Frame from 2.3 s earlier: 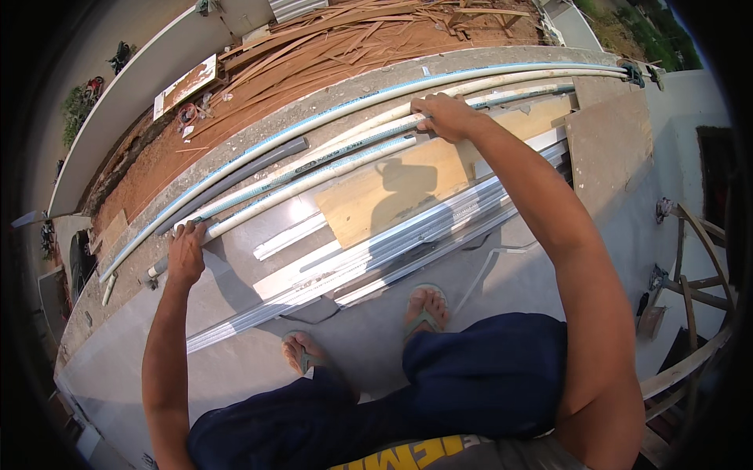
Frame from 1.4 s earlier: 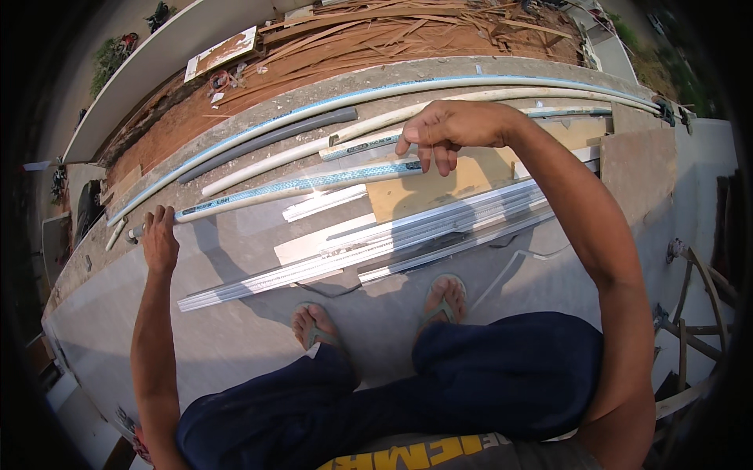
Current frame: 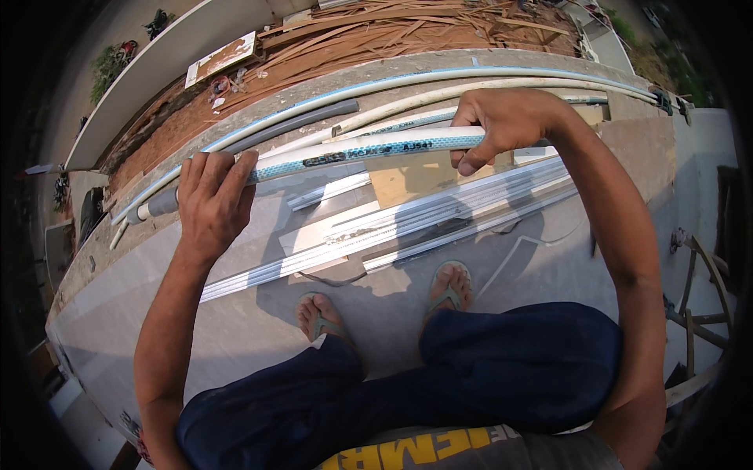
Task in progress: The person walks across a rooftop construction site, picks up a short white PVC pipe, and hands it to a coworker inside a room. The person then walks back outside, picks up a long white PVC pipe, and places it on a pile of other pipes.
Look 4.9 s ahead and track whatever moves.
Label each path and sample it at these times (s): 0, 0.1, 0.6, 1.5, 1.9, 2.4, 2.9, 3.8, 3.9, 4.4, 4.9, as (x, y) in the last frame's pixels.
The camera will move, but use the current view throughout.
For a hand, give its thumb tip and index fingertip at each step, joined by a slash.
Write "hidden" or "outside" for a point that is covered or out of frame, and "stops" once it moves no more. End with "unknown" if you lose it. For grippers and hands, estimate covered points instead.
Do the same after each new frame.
white PVC pipe with gray end fitting: (304, 160) (304, 161) (308, 161) (307, 162) (307, 162) (312, 164) (269, 155) (218, 211) (216, 215) (212, 211) (205, 200)
short white PVC pipe with blue label: (288, 147) (288, 147) (288, 147) (288, 147) (288, 147) (288, 147) (288, 147) (288, 147) (245, 156) (231, 152) (232, 138)
left hand: (245, 178)/(254, 153) (246, 179)/(255, 153) (249, 179)/(259, 152) (249, 181)/(262, 149) (249, 180)/(261, 150) (262, 188)/(270, 162) (206, 189)/(208, 173) (200, 208)/(199, 200) (203, 212)/(198, 202) (206, 220)/(203, 206) (208, 210)/(204, 192)
right hand: (472, 174)/(476, 165) (469, 177)/(476, 164) (468, 179)/(473, 167) (473, 183)/(468, 168) (473, 184)/(467, 167) (459, 168)/(460, 146) (400, 133)/(392, 113) (297, 172)/(273, 160) (308, 151)/(294, 135) (300, 126)/(297, 130) (344, 99)/(337, 104)

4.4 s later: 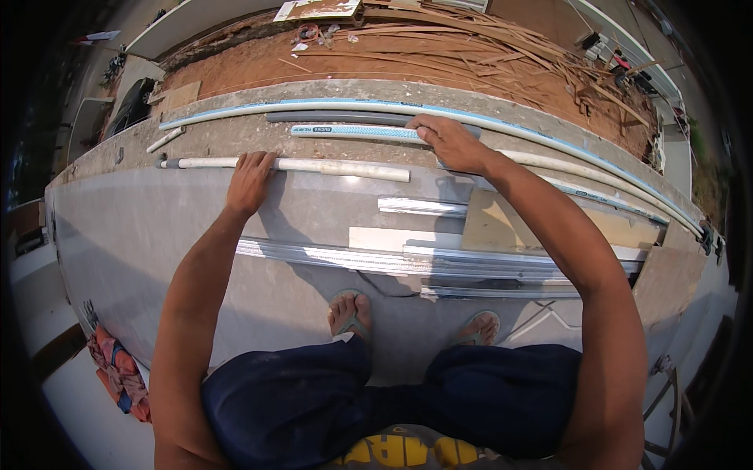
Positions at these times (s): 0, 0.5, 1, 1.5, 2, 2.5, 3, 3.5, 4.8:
white PVC pipe with gray end fitting: (282, 164) (280, 150) stops
short white PVC pipe with blue label: (362, 133) (381, 125) (419, 134) (412, 167) (394, 231) (386, 236) (383, 217) hidden (331, 132)
very long blue-striped PVC pipe: (471, 119) (471, 119) (471, 119) (471, 119) (471, 119) (471, 119) (471, 119) (471, 119) (445, 115)
left hand: (271, 171)/(274, 155) (277, 161)/(280, 141) (315, 133)/(306, 112) (386, 93)/(408, 102) (433, 139)/(440, 147) (424, 157)/(434, 183) (416, 167)/(418, 190) (356, 156)/(371, 141) (298, 123)/(295, 121)
right hand: (420, 129)/(411, 130) (491, 138)/(477, 135) (530, 160)/(514, 151) (475, 230)/(470, 208) (446, 269)/(445, 227) (454, 265)/(453, 226) (453, 263)/(451, 227) (458, 227)/(465, 218) (515, 142)/(514, 123)

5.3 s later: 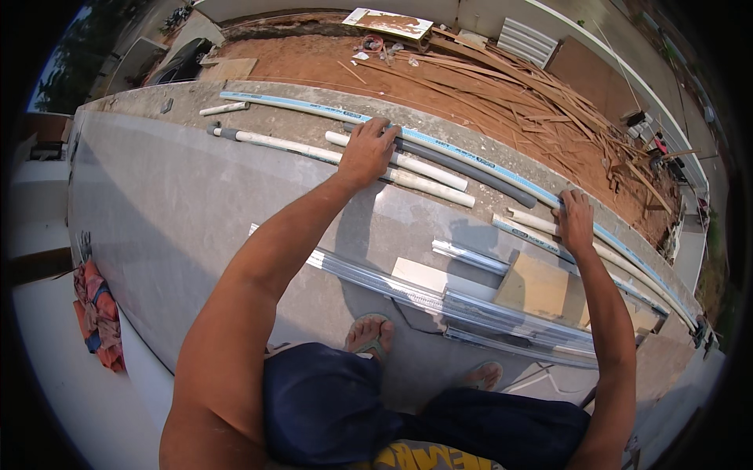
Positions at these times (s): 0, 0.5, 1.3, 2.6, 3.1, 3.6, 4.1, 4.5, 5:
very long blue-striped PVC pipe: (518, 180) (515, 177) (514, 177) (533, 190) (525, 183) stops
left hand: (390, 147)/(399, 127) (401, 159)/(409, 132) unknown
right hand: (557, 214)/(561, 199) (558, 213)/(562, 199) (558, 215)/(563, 199) (555, 214)/(559, 198) (575, 223)/(582, 204) (586, 229)/(590, 211) (625, 282)/(629, 268) unknown

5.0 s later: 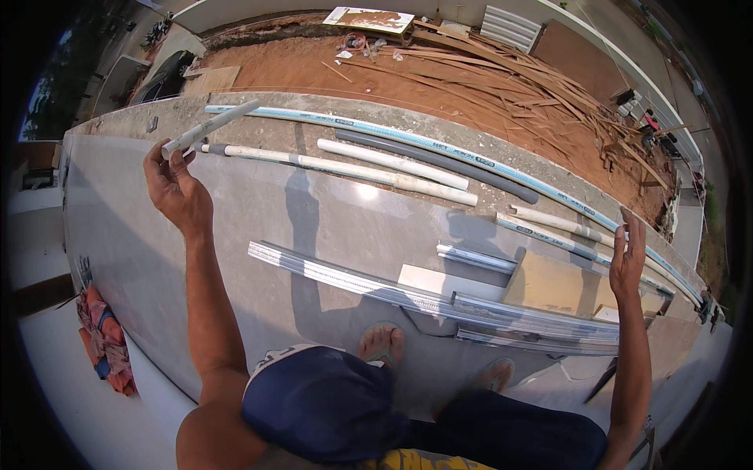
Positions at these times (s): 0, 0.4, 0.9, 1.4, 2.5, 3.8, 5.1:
small stained white PVC pipe offcut: (212, 125) (464, 250) (506, 281) (507, 292) (501, 288) (521, 200) (521, 200)
left hand: (175, 149)/(173, 141) (359, 228)/(371, 212) (410, 246)/(413, 268) (411, 258)/(409, 297) (423, 299)/(413, 317) (403, 346)/(395, 339) (411, 360)/(403, 361)
right hand: (621, 229)/(623, 211) (523, 285)/(523, 241) (587, 278)/(564, 307) (610, 270)/(581, 313) (599, 266)/(575, 309) (539, 205)/(536, 189) (583, 297)/(596, 271)

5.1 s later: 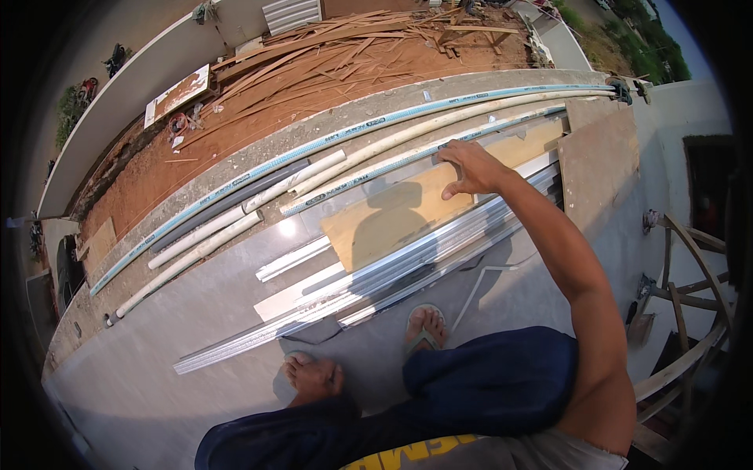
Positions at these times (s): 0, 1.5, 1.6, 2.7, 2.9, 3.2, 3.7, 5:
long white PVC pipe with blue print: (424, 152) (424, 152) (424, 152) (423, 152) (419, 160) (391, 185) (368, 206) (366, 233)
yellowish plywood board: (435, 197) (459, 220) (459, 220) (435, 219) stops
left hand: (337, 367)/(331, 373) (330, 367)/(322, 346) (330, 366)/(322, 346) (333, 363)/(326, 343) (333, 362)/(327, 343) (333, 363)/(327, 342) (275, 336)/(273, 333) (262, 301)/(253, 286)
right hand: (447, 198)/(443, 163) (455, 225)/(466, 192) (455, 225)/(466, 192) (427, 154)/(419, 144) (431, 163)/(424, 153) (418, 182)/(409, 170) (396, 203)/(388, 189) (386, 232)/(375, 215)

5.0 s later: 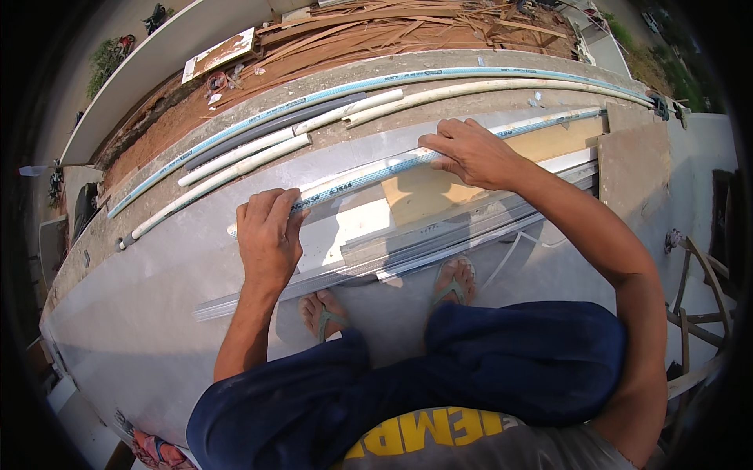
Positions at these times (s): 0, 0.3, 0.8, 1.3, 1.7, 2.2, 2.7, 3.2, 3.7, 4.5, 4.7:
long white PVC pipe with blue print: (424, 154) (439, 151) (442, 140) (454, 138) (460, 135) (449, 110) (481, 105) (477, 112) (487, 109) stops
left hand: (301, 212)/(297, 192) (285, 213)/(285, 196) (273, 207)/(273, 192) (277, 200)/(276, 192) (274, 201)/(260, 206) (271, 165)/(259, 168) (322, 147)/(328, 128) (338, 151)/(350, 132) (329, 156)/(344, 133) (350, 124)/(342, 93) (358, 110)/(347, 76)
right hand: (438, 166)/(429, 148) (436, 162)/(417, 141) (421, 188)/(396, 181) (413, 187)/(391, 176) (420, 160)/(407, 144) (419, 136)/(417, 120) (464, 117)/(461, 106) (472, 116)/(469, 112) (462, 117)/(460, 111) (453, 124)/(461, 108) (452, 125)/(460, 109)

